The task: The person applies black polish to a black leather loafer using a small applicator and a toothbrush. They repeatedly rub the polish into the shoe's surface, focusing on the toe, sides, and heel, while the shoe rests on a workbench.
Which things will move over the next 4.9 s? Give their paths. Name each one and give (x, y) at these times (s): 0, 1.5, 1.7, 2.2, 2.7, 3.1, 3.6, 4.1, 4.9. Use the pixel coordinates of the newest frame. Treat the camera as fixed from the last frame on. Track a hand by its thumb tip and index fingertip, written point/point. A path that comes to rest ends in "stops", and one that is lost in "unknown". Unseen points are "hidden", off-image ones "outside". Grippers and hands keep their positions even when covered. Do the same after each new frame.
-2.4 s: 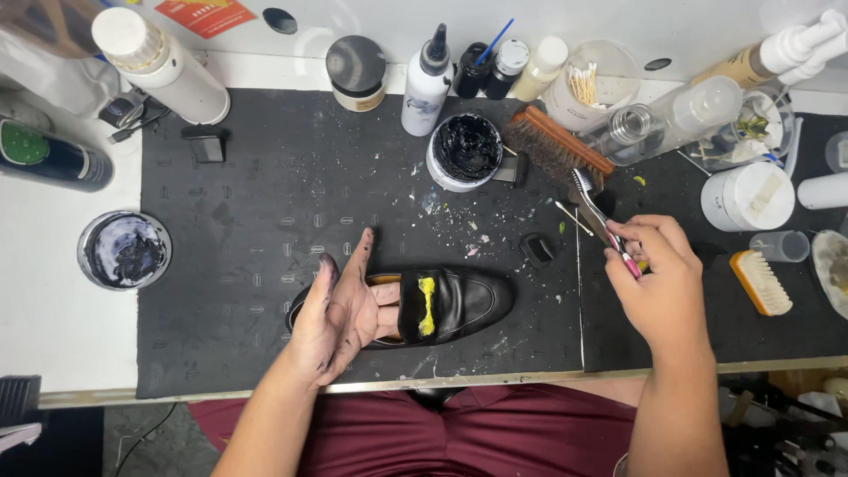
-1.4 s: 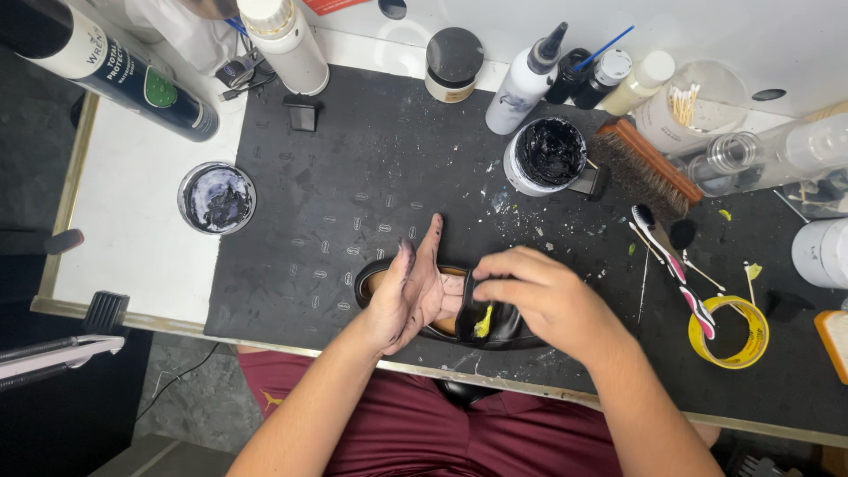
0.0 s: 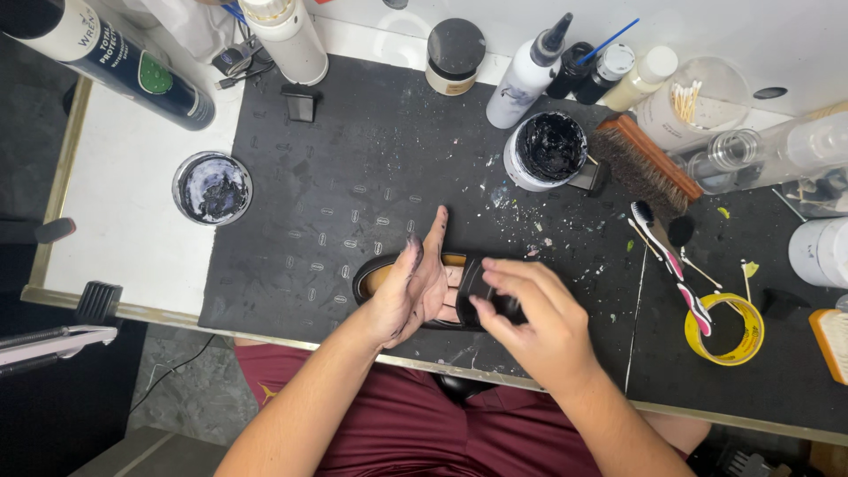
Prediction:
black leather loafer: (461, 293) (467, 281) (471, 296) (469, 288) (467, 295) (464, 288) (467, 268) (465, 262) (457, 274)
small black polish applicator: (485, 288) (479, 332) (507, 285) (527, 280) (531, 276) (581, 276) (638, 275) (630, 300) (515, 256)
left hand: (407, 233)/(440, 215) (390, 233)/(436, 207) (399, 234)/(447, 214) (429, 231)/(449, 203) (439, 230)/(450, 210) (425, 221)/(451, 206) (425, 214)/(433, 185) (421, 223)/(432, 183) (470, 228)/(459, 187)
right hand: (477, 304)/(489, 279) (480, 354)/(483, 333) (506, 307)/(517, 281) (524, 293)/(538, 269) (545, 291)/(537, 275) (534, 322)/(525, 314) (635, 286)/(659, 260) (626, 296)/(634, 279) (530, 270)/(516, 255)

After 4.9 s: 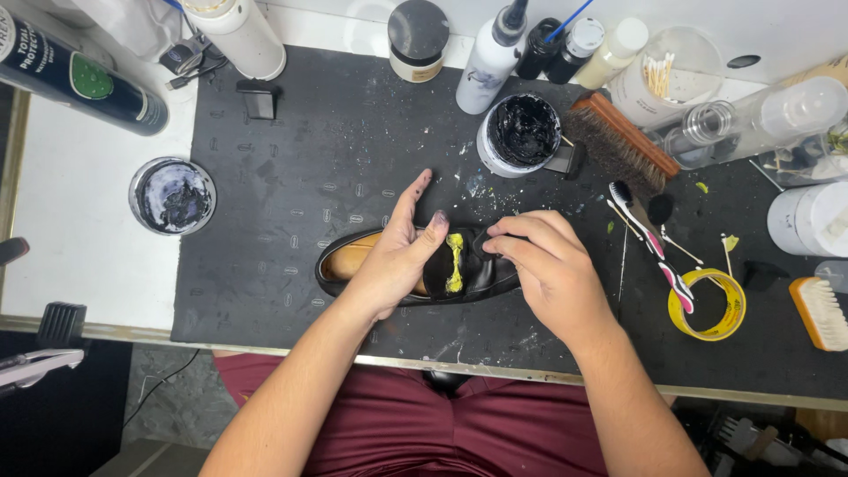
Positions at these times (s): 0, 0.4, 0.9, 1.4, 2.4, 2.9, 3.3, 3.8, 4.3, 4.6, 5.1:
black leather loafer: (435, 266) (427, 272) (432, 273) (431, 273) (434, 275) (432, 276) (432, 271) (433, 248) (436, 255) (438, 270) (446, 272)
small black polish applicator: (492, 244) (472, 256) (463, 300) (460, 299) (496, 263) (481, 262) (467, 321) (476, 281) (451, 308) (450, 280) (450, 314)
left hand: (443, 218)/(432, 176) (405, 193)/(422, 176) (398, 187)/(422, 172) (390, 192)/(420, 176) (405, 203)/(432, 185) (406, 203)/(435, 186) (396, 198)/(425, 183) (338, 217)/(385, 187) (329, 228)/(392, 192) (337, 236)/(408, 206) (339, 233)/(418, 213)
right hand: (507, 257)/(491, 243) (501, 280)/(476, 266) (485, 321)/(467, 307) (488, 323)/(466, 308) (504, 277)/(502, 253) (491, 272)/(491, 254) (492, 337)/(470, 316) (473, 287)/(484, 271) (447, 315)/(460, 297) (447, 280)/(456, 261) (446, 322)/(456, 304)

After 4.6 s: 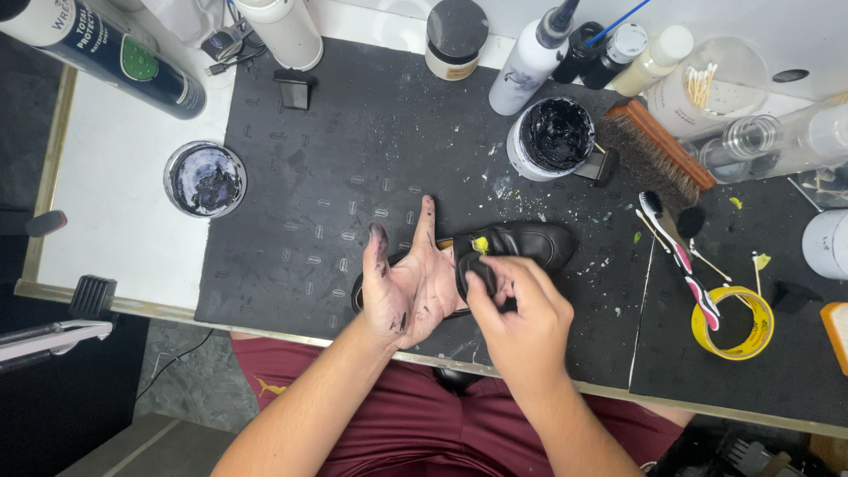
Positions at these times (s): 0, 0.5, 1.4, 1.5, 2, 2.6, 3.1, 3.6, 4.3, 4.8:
black leather loafer: (464, 265) (470, 267) (466, 307) (465, 305) (455, 308) (453, 309) (461, 299) (461, 293) (463, 292) (470, 298)
small black polish applicator: (477, 276) (475, 310) (492, 268) (481, 285) (471, 303) (463, 322) (467, 303) (466, 300) (467, 299) (508, 224)
left hand: (367, 224)/(436, 198) (366, 221)/(444, 206) (405, 206)/(478, 231) (407, 205)/(477, 232) (421, 199)/(476, 224) (427, 206)/(482, 224) (421, 205)/(473, 211) (425, 209)/(473, 206) (420, 204)/(468, 203) (416, 203)/(477, 210)
right hand: (473, 276)/(484, 256) (469, 318)/(481, 301) (516, 277)/(490, 264) (508, 291)/(484, 279) (481, 341)/(471, 313) (468, 336)/(463, 307) (480, 314)/(478, 298) (481, 318)/(473, 306) (482, 309)/(474, 301) (510, 232)/(519, 220)

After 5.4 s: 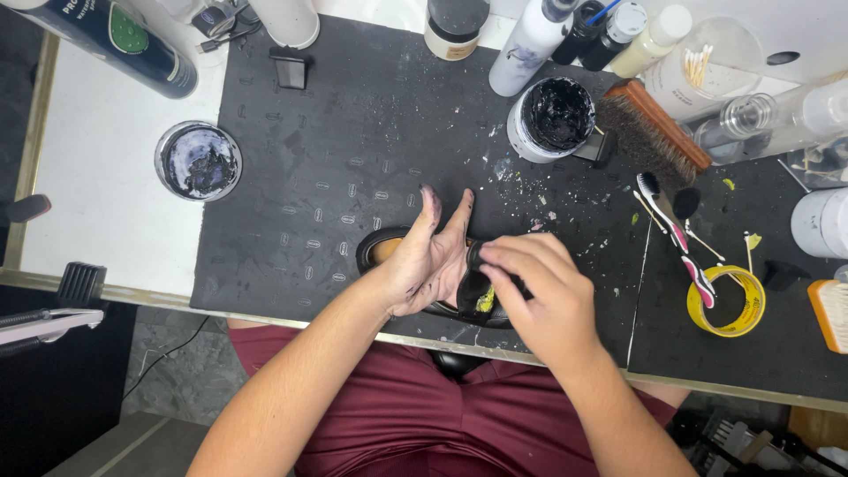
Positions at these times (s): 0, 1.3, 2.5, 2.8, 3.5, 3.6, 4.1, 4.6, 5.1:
black leather loafer: (466, 281) (472, 280) (465, 274) (468, 277) (465, 238) stops
small black polish applicator: (480, 260) (530, 270) (491, 336) (543, 306) (589, 287) (593, 277) (615, 276) (572, 281) (593, 242)
left hand: (418, 187)/(473, 196) (423, 190)/(474, 194) (443, 180)/(480, 189) (448, 182)/(480, 191) (415, 146)/(449, 153) (415, 146)/(450, 153) (409, 149)/(445, 157) (407, 154)/(446, 159) (384, 158)/(440, 157)
right hand: (488, 269)/(491, 253) (531, 278)/(535, 257) (499, 356)/(496, 336) (540, 313)/(549, 297) (581, 289)/(603, 282) (584, 281)/(609, 274) (595, 269)/(616, 263) (563, 280)/(577, 260) (583, 247)/(594, 231)

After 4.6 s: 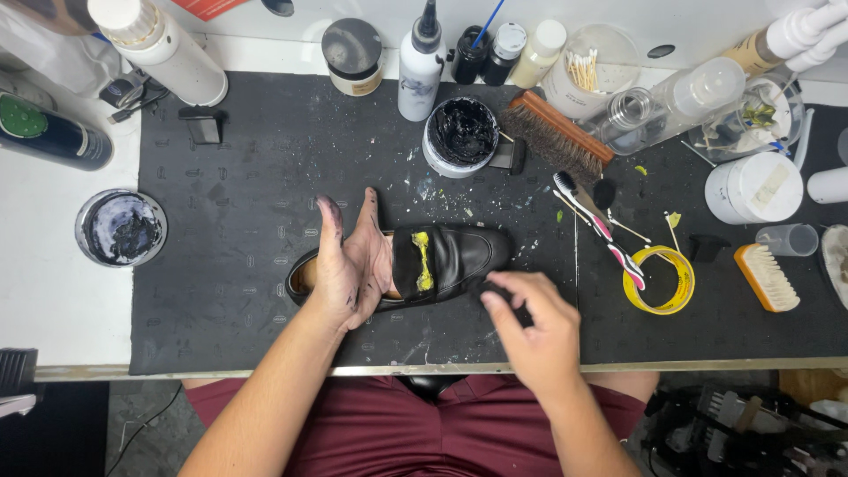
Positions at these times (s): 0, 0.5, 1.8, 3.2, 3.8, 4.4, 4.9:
black leather loafer: (401, 265) (399, 263) (388, 271) (384, 265) (377, 258) (375, 256) (366, 260)
small black polish applicator: (497, 294) (509, 255) (487, 215) (386, 311) (415, 245) (433, 291) (385, 377)
left hand: (312, 201)/(370, 196) (297, 206)/(366, 195) (379, 270)/(389, 188) (226, 217)/(346, 186) (222, 228)/(334, 190) (225, 251)/(325, 194) (224, 273)/(304, 205)
right hand: (489, 295)/(497, 273) (502, 260)/(508, 244) (487, 221)/(493, 206) (389, 322)/(396, 306) (421, 258)/(428, 241) (447, 293)/(441, 279) (398, 388)/(385, 374)

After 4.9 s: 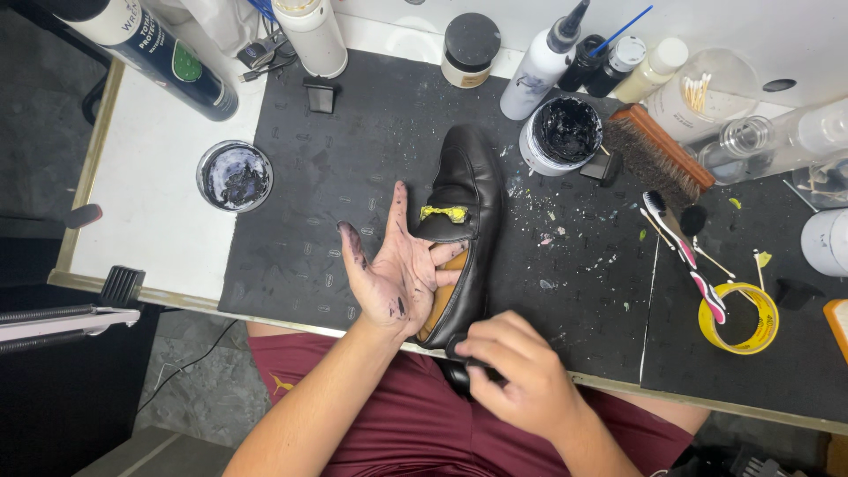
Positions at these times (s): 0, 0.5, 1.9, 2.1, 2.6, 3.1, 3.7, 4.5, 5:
black leather loafer: (457, 238) (455, 232) (454, 255) (456, 258) (440, 240) (477, 276) (481, 284) (478, 328) (457, 320)
small black polish applicator: (462, 351) (495, 270) (592, 312) (607, 295) (611, 285) (602, 234) (546, 250) (580, 284) (606, 279)
left hand: (333, 223)/(406, 177) (348, 227)/(401, 177) (468, 296)/(405, 208) (468, 301)/(412, 205) (471, 326)/(398, 228) (542, 403)/(500, 289) (550, 427)/(524, 311) (479, 408)/(468, 254) (514, 443)/(546, 339)
right hand: (472, 364)/(465, 347) (502, 287)/(500, 268) (591, 317)/(607, 302) (627, 304)/(627, 282) (624, 295)/(627, 276) (600, 242)/(620, 226) (542, 264)/(554, 243) (584, 296)/(588, 273) (613, 291)/(623, 273)

